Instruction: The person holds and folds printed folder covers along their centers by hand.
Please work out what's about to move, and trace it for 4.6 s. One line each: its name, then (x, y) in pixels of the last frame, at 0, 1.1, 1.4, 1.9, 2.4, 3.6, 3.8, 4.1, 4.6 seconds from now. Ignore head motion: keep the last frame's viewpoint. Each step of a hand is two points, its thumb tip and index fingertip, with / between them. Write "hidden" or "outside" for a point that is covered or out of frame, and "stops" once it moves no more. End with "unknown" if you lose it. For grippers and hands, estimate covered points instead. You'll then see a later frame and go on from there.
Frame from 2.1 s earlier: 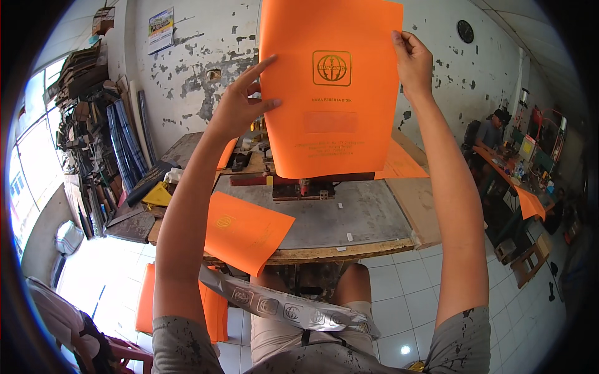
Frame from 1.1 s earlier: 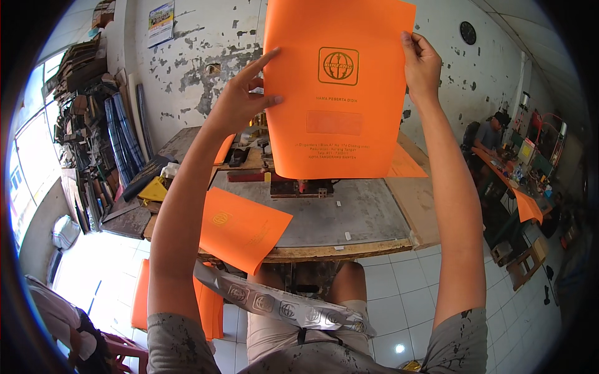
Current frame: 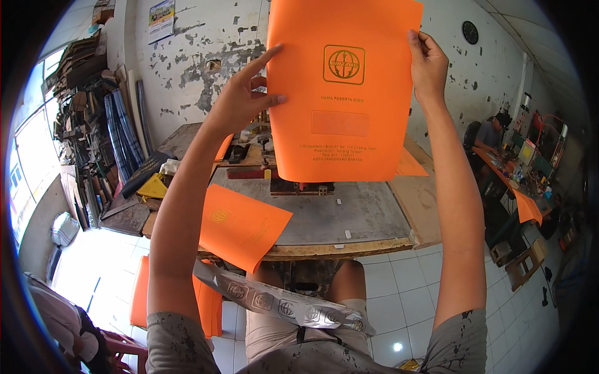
thin orange cover with gold globe logo: (343, 88) (344, 94) (345, 97) (346, 101) (347, 103) (370, 131) (384, 144) (427, 194) (407, 216)
left hand: (285, 98)/(279, 49) (285, 110)/(275, 59) (286, 115)/(276, 63) (287, 119)/(278, 68) (288, 121)/(279, 71) (294, 196)/(282, 163) (287, 263)/(287, 251) (223, 277)/(228, 277) (200, 158)/(192, 157)
right hand: (410, 33)/(404, 32) (416, 40)/(409, 41) (416, 44)/(409, 45) (416, 50)/(409, 50) (417, 52)/(410, 53) (430, 89)/(423, 89) (443, 107)/(438, 106) (464, 179)/(463, 182) (438, 207)/(441, 205)

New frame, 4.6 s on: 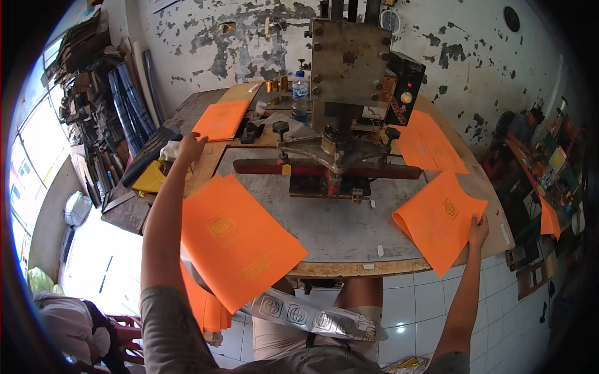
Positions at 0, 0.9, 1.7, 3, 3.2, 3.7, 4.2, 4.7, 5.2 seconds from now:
thin orange cover with gold globe logo: (442, 220) (442, 222) (477, 299) stops
orange folder with gold title and metal corners: (221, 121) (209, 109) hidden (383, 177) (378, 178) stops
left hand: (205, 138)/(197, 136) (200, 119)/(193, 124) (167, 225)/(160, 206) (318, 230)/(303, 204) (316, 230)/(301, 204) (312, 230)/(297, 206) (314, 231)/(299, 207) stops
right hand: (475, 214)/(477, 212) (477, 219)/(480, 215) (383, 246)/(379, 199) (428, 225)/(425, 200) (425, 225)/(423, 200) (418, 223)/(416, 197) stops

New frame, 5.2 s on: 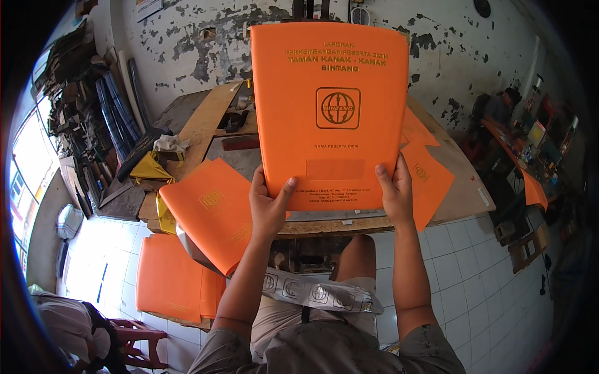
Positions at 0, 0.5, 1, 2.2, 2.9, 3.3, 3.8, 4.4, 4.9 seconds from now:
orange folder with gold title and metal corners: (331, 121) (331, 122) (383, 159) (477, 159) (472, 150) (474, 152) (474, 151) (477, 151) (472, 148)
left hand: (294, 177)/(280, 163) (294, 177)/(280, 163) (328, 214)/(317, 182) (432, 179)/(430, 166) (246, 277)/(240, 264) (256, 322)/(263, 329) (248, 303)/(260, 317) (241, 325)/(261, 326) (223, 320)/(317, 340)
right hand: (380, 164)/(378, 148) (380, 165)/(377, 150) (419, 212)/(415, 197) (471, 196)/(472, 188) (471, 186)/(472, 183) stops

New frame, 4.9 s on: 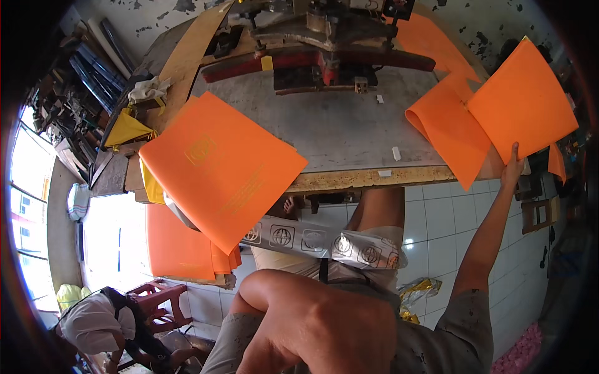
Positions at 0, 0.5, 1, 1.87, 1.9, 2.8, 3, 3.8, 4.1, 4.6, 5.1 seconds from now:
orange folder with gold title and metal corners: (521, 101) (526, 104) (526, 104) (534, 118) (538, 128) (532, 223) (538, 220) (549, 187) (548, 190) (513, 193) (484, 168)
left hand: outside outside (284, 359)/(395, 364) (458, 189)/(459, 156) (469, 175)/(465, 141) (476, 158)/(500, 199) (472, 156)/(503, 193) (493, 199)/(500, 183) (494, 215)/(501, 196) (433, 275)/(458, 247) (390, 238)/(405, 208)
right hand: (517, 142)/(516, 139) (519, 145)/(518, 143) (520, 145)/(518, 143) (524, 169)/(526, 161) (525, 177)/(528, 169) (509, 238)/(516, 216) (514, 237)/(516, 223) (516, 234)/(517, 218) (517, 232)/(518, 213) (471, 211)/(442, 211) (433, 185)/(407, 216)

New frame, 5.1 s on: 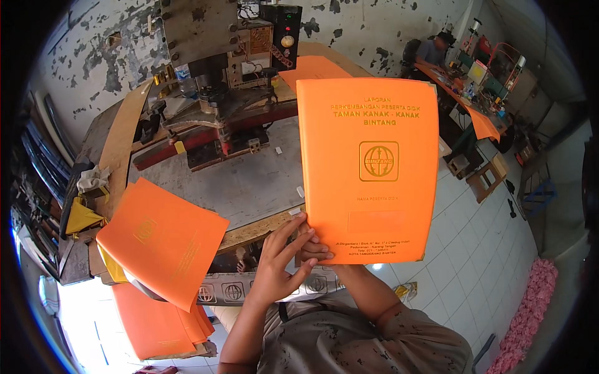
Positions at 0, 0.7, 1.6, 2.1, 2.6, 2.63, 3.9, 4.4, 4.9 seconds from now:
orange folder with gold title and metal corners: (373, 172) (370, 174) (348, 184) (342, 186) (342, 187) (341, 187) (268, 216) (261, 211) (262, 211)
left hand: (312, 261)/(312, 232) (312, 263)/(310, 236) (326, 239)/(329, 213) (322, 242)/(324, 217) (322, 245)/(324, 220) (322, 245)/(324, 220) (227, 234)/(225, 225) (219, 233)/(216, 221) (219, 231)/(218, 222)
right hand: (335, 205)/(319, 238) (331, 206)/(313, 242) (336, 208)/(307, 239) (335, 210)/(300, 238) (335, 211)/(296, 235) (335, 211)/(296, 235) (318, 231)/(312, 205) (316, 220)/(310, 201) (315, 218)/(307, 200)

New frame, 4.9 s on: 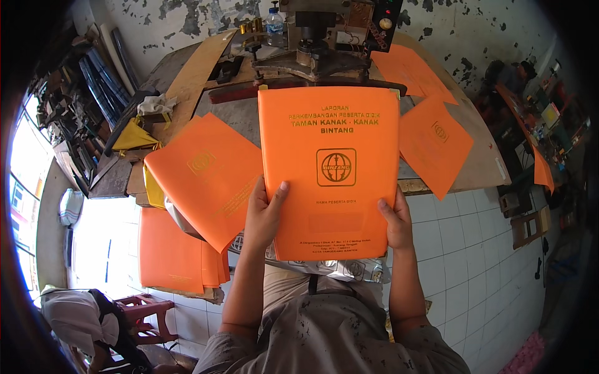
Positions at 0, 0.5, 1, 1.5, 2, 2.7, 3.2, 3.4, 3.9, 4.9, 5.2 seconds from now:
orange folder with gold title and metal corners: (332, 175) (332, 175) (332, 177) (332, 177) (332, 176) (334, 176) (333, 175) (333, 175) (335, 173) (328, 4) (333, 7)
left hand: (283, 181)/(284, 172) (283, 177)/(288, 172) (286, 178)/(291, 174) (283, 180)/(287, 172) (283, 180)/(288, 172) (284, 180)/(290, 173) (284, 179)/(289, 174) (284, 179)/(290, 173) (286, 176)/(291, 173) (246, 18)/(254, 17) (254, 19)/(263, 22)

